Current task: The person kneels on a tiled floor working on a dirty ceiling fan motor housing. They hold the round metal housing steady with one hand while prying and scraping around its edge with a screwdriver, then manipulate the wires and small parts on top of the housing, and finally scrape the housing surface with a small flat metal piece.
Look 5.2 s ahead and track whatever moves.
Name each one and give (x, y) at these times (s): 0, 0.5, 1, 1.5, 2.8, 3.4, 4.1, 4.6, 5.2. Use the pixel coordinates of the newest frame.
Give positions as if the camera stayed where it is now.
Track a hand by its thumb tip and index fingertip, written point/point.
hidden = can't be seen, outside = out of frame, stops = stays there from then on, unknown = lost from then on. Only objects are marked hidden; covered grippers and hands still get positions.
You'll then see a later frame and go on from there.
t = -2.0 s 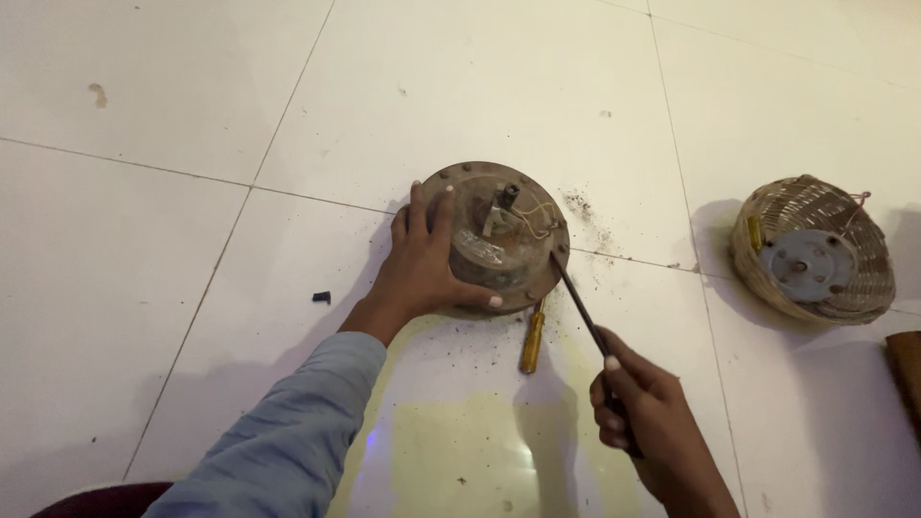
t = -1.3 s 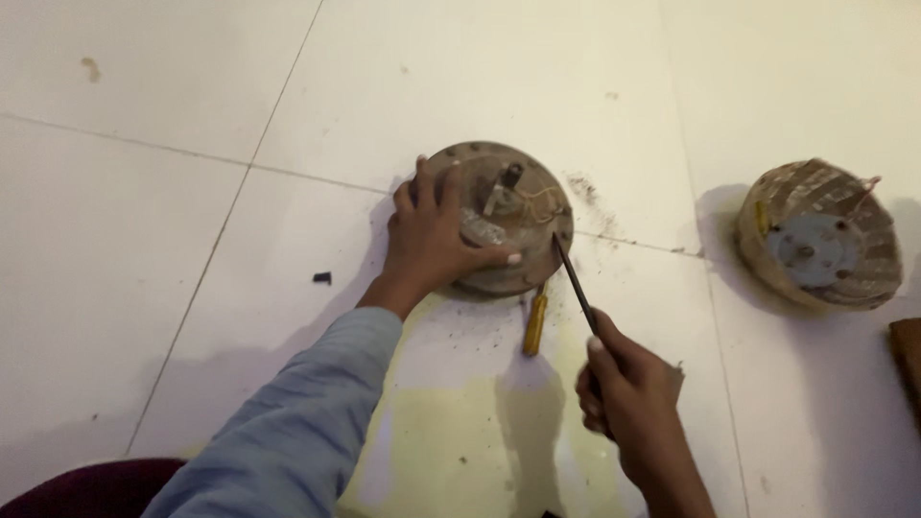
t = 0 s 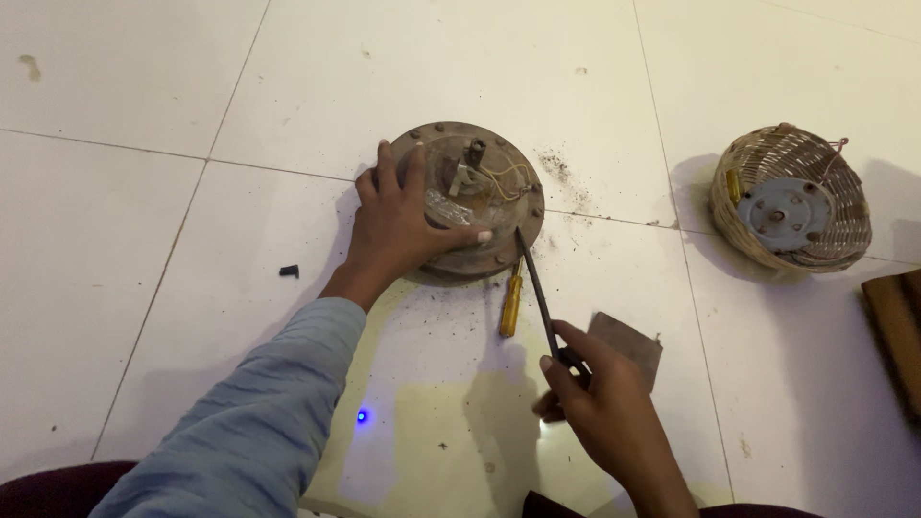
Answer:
long dark metal scraping tool with hooked end: (548, 328) (540, 318) (537, 327) (532, 321) (595, 289) (549, 185) (583, 203) (566, 166) (565, 173)
left hand: (485, 245)/(414, 152) (487, 248)/(416, 152) (481, 250)/(421, 153) (481, 250)/(417, 152) (489, 246)/(423, 152) (493, 248)/(430, 152) (499, 235)/(424, 157) (504, 245)/(435, 154) (501, 246)/(435, 152)
right hand: (549, 365)/(554, 330) (541, 331)/(533, 325) (543, 329)/(545, 361) (540, 327)/(530, 352) (580, 307)/(570, 315) (548, 204)/(545, 183) (587, 213)/(574, 193) (568, 167)/(569, 181) (567, 179)/(570, 185)

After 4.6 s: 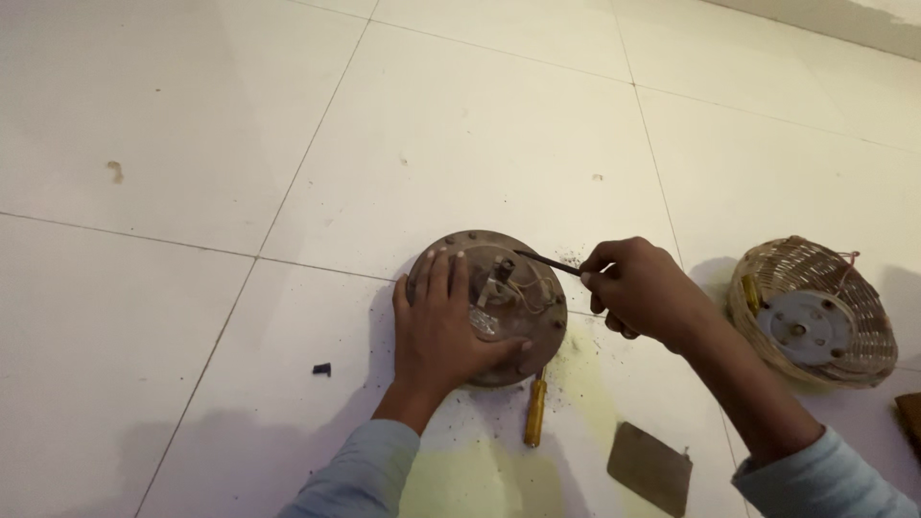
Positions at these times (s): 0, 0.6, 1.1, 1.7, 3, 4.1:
round dirty fan motor housing: (488, 307) (488, 305) (483, 306) (482, 305) (483, 307) (464, 306)
long dark metal scraping tool with hooked end: (583, 273) (582, 280) (566, 284) (561, 287) (577, 270) (601, 360)
left hand: (524, 345)/(461, 257) (522, 346)/(461, 256) (520, 346)/(456, 258) (519, 344)/(457, 255) (514, 348)/(457, 254) (502, 351)/(435, 272)
right hand: (585, 276)/(586, 287) (584, 287)/(587, 291) (569, 282)/(570, 286) (556, 286)/(561, 278) (584, 278)/(584, 270) (610, 376)/(610, 366)

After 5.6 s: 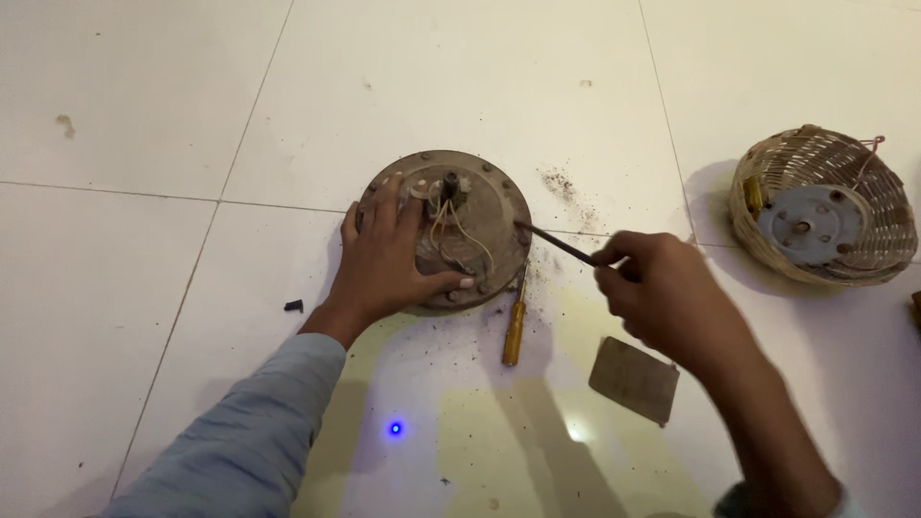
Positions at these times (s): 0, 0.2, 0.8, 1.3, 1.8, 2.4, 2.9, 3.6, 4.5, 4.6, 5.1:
long dark metal scraping tool with hooked end: (593, 262) (588, 270) (581, 274) (567, 267) (567, 269) (577, 265) (575, 256) (564, 276) (573, 260) (573, 290) (580, 262)
right hand: (589, 275)/(593, 277) (592, 282)/(590, 276) (589, 283)/(586, 280) (575, 290)/(576, 286) (573, 294)/(571, 305) (575, 280)/(576, 283) (576, 280)/(577, 280) (571, 297)/(571, 290) (576, 286)/(587, 299) (580, 293)/(587, 295) (578, 283)/(579, 279)

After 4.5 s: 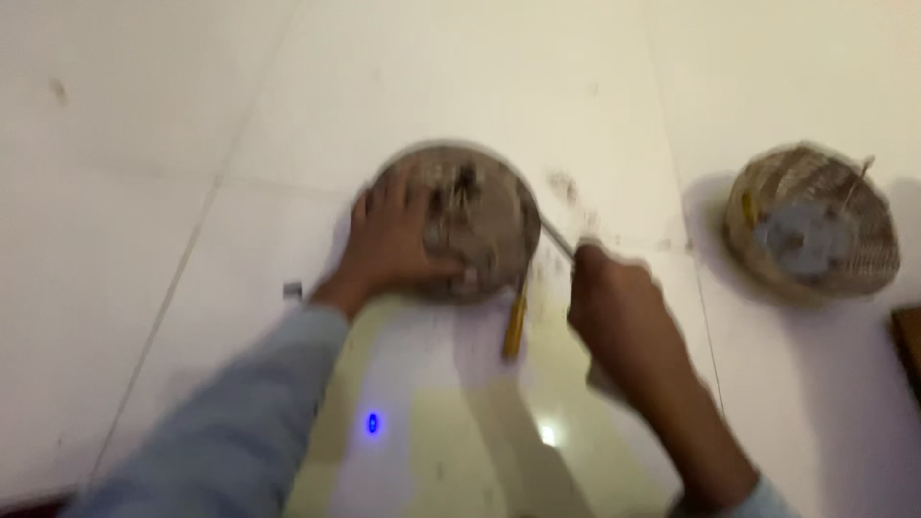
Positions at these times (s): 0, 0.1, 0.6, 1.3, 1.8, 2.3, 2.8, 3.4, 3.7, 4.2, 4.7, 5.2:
long dark metal scraping tool with hooked end: (577, 260) (576, 290) (585, 263) (580, 320) (579, 303) (574, 309) (577, 325) (598, 310) (590, 303) (585, 321) (576, 317) (576, 296)
right hand: (579, 286)/(589, 299) (583, 294)/(588, 295) (583, 283)/(583, 280) (582, 336)/(575, 321) (571, 329)/(563, 313) (579, 328)/(570, 311) (578, 328)/(566, 319) (601, 334)/(586, 317) (593, 328)/(583, 314) (586, 322)/(572, 310) (590, 331)/(578, 315) (588, 324)/(575, 303)

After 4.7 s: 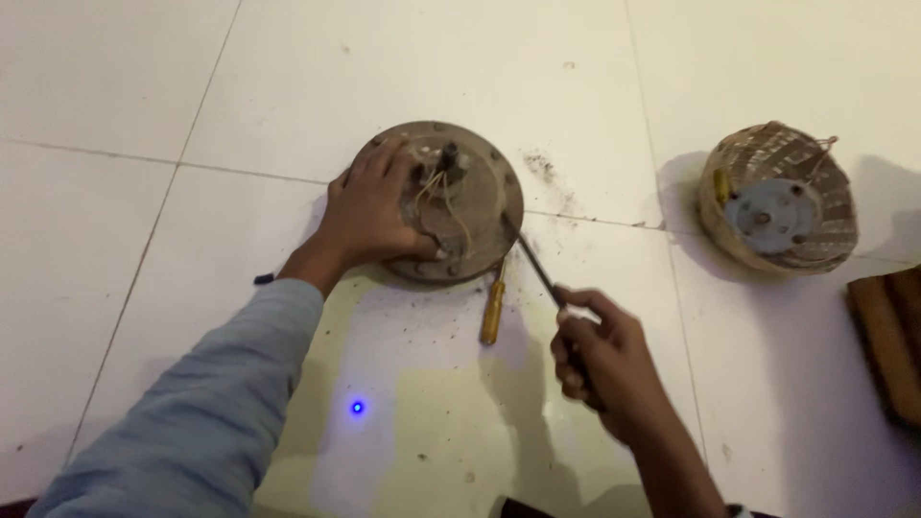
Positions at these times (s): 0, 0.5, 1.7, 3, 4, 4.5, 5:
long dark metal scraping tool with hooked end: (555, 298) (555, 277) (557, 313) (547, 308) (541, 297) (543, 282) (553, 296)
right hand: (568, 311)/(558, 296) (567, 304)/(554, 284) (561, 316)/(548, 305) (542, 313)/(537, 297) (545, 322)/(540, 299) (535, 301)/(531, 283) (557, 308)/(553, 300)

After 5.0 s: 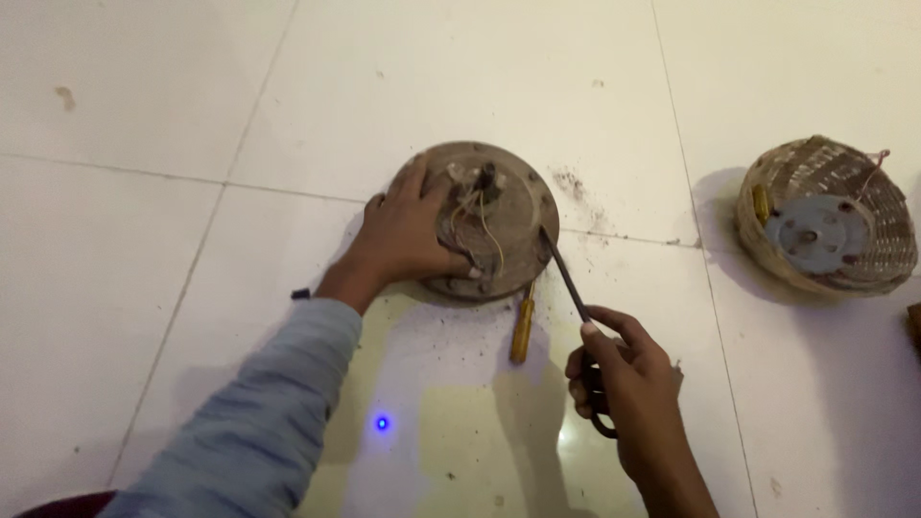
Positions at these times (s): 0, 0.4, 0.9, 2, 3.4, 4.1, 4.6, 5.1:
long dark metal scraping tool with hooked end: (584, 317) (589, 309) (583, 297) (584, 269) (556, 263) (610, 323) (584, 313) (584, 310)
left hand: (466, 275)/(447, 174) (516, 259)/(444, 180) (513, 258)/(449, 176) (513, 255)/(455, 176) (510, 263)/(458, 176) (506, 258)/(459, 176) (514, 260)/(455, 173) (517, 265)/(465, 179)
right hand: (588, 329)/(584, 320) (591, 333)/(596, 304) (582, 313)/(591, 303) (571, 278)/(582, 275) (542, 285)/(565, 277) (614, 352)/(621, 325) (586, 342)/(592, 317) (579, 326)/(588, 307)

